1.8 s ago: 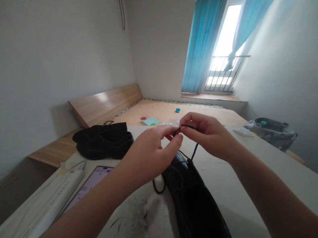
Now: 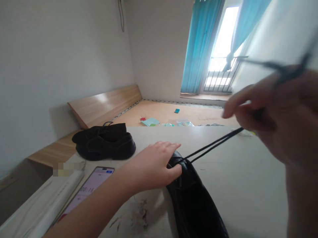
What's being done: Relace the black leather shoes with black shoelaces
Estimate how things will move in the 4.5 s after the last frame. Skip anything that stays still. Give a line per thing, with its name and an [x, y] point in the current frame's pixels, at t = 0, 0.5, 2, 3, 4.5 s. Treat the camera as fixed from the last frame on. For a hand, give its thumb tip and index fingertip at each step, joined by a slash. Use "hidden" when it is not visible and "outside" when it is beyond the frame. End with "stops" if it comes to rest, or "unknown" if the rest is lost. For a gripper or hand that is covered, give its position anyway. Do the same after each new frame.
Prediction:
black shoelace: [203, 157] [221, 159] [186, 158] [184, 164] [190, 166]
left hand: [181, 165]/[181, 145] [187, 173]/[182, 161] [140, 101]/[140, 115] [169, 168]/[164, 178] [174, 170]/[166, 180]

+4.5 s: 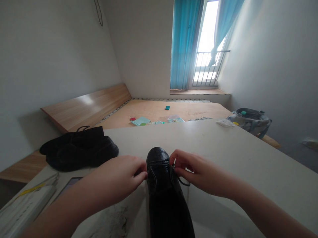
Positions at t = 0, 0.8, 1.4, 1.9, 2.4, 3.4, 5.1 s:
black leather shoe: [167, 194] [169, 196] [168, 196] [166, 201] [166, 201] [166, 201] [166, 197]
black shoelace: [166, 166] [165, 165] [164, 165] [156, 164] [122, 175] [151, 168] [149, 162]
left hand: [149, 172]/[141, 185] [155, 180]/[154, 178] [151, 177]/[153, 184] [141, 141]/[142, 141] [119, 148]/[122, 137] [144, 153]/[154, 151] [164, 189]/[164, 165]
right hand: [177, 170]/[172, 168] [181, 172]/[169, 170] [178, 170]/[174, 175] [172, 159]/[167, 164] [105, 152]/[114, 164] [142, 138]/[156, 160] [156, 113]/[167, 143]

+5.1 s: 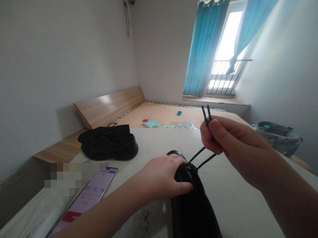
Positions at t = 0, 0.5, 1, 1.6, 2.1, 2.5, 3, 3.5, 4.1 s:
black shoelace: [199, 159] [214, 155] [228, 187] [211, 149] [193, 164] [185, 168] stops

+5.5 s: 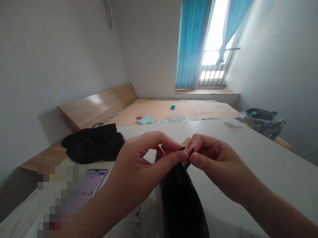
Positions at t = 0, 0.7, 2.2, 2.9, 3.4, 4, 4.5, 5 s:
black shoelace: [186, 160] [172, 172] [173, 161] [175, 153] [174, 154] [174, 144] [168, 141] [166, 153]
left hand: [185, 153]/[182, 157] [206, 180]/[213, 183] [180, 196]/[180, 160] [187, 182]/[183, 158] [172, 148]/[171, 159] [183, 152]/[173, 169] [163, 135]/[173, 144] [165, 130]/[168, 148]
right hand: [185, 155]/[193, 159] [202, 184]/[199, 187] [182, 130]/[195, 159] [166, 111]/[170, 126] [169, 109]/[173, 123] [164, 115]/[165, 128] [177, 117]/[176, 125] [180, 165]/[168, 172]

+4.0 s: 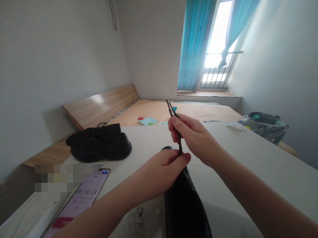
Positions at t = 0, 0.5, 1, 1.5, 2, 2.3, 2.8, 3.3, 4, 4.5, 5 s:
black shoelace: [180, 145] [173, 143] [171, 154] [171, 160] [170, 149] [173, 150] [175, 168] [176, 167] [182, 167] stops
left hand: [189, 153]/[179, 171] [168, 136]/[178, 145] [171, 131]/[174, 149] [175, 136]/[180, 166] [177, 143]/[179, 166] [180, 148]/[181, 165] [167, 158]/[152, 179] [168, 161]/[161, 163] [178, 171]/[173, 181] [185, 170]/[181, 177] [181, 168]/[179, 174]
right hand: [170, 117]/[171, 130] [183, 119]/[181, 127] [185, 166]/[173, 173] [184, 168]/[178, 171] [176, 162]/[178, 169] [173, 148]/[178, 158] [199, 148]/[211, 159] [185, 172]/[192, 172] [190, 172]/[192, 174] [186, 170]/[183, 172] [187, 169]/[184, 166]

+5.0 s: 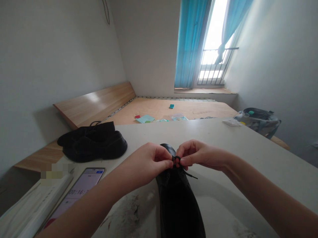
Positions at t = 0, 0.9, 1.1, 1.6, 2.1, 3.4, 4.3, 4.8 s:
black shoelace: [176, 162] [176, 166] [176, 167] [171, 165] [168, 167] [173, 167] [174, 163] [172, 165]
left hand: [174, 164]/[173, 170] [175, 161]/[176, 165] [176, 162]/[176, 165] [177, 158]/[174, 161] [176, 161]/[175, 160] [172, 163]/[170, 159] [168, 169]/[161, 170] [165, 169]/[159, 171]
right hand: [180, 165]/[178, 162] [171, 162]/[175, 161] [173, 161]/[177, 165] [177, 160]/[181, 168] [178, 164]/[179, 171] [171, 162]/[171, 165] [174, 157]/[176, 164] [175, 165]/[174, 165]

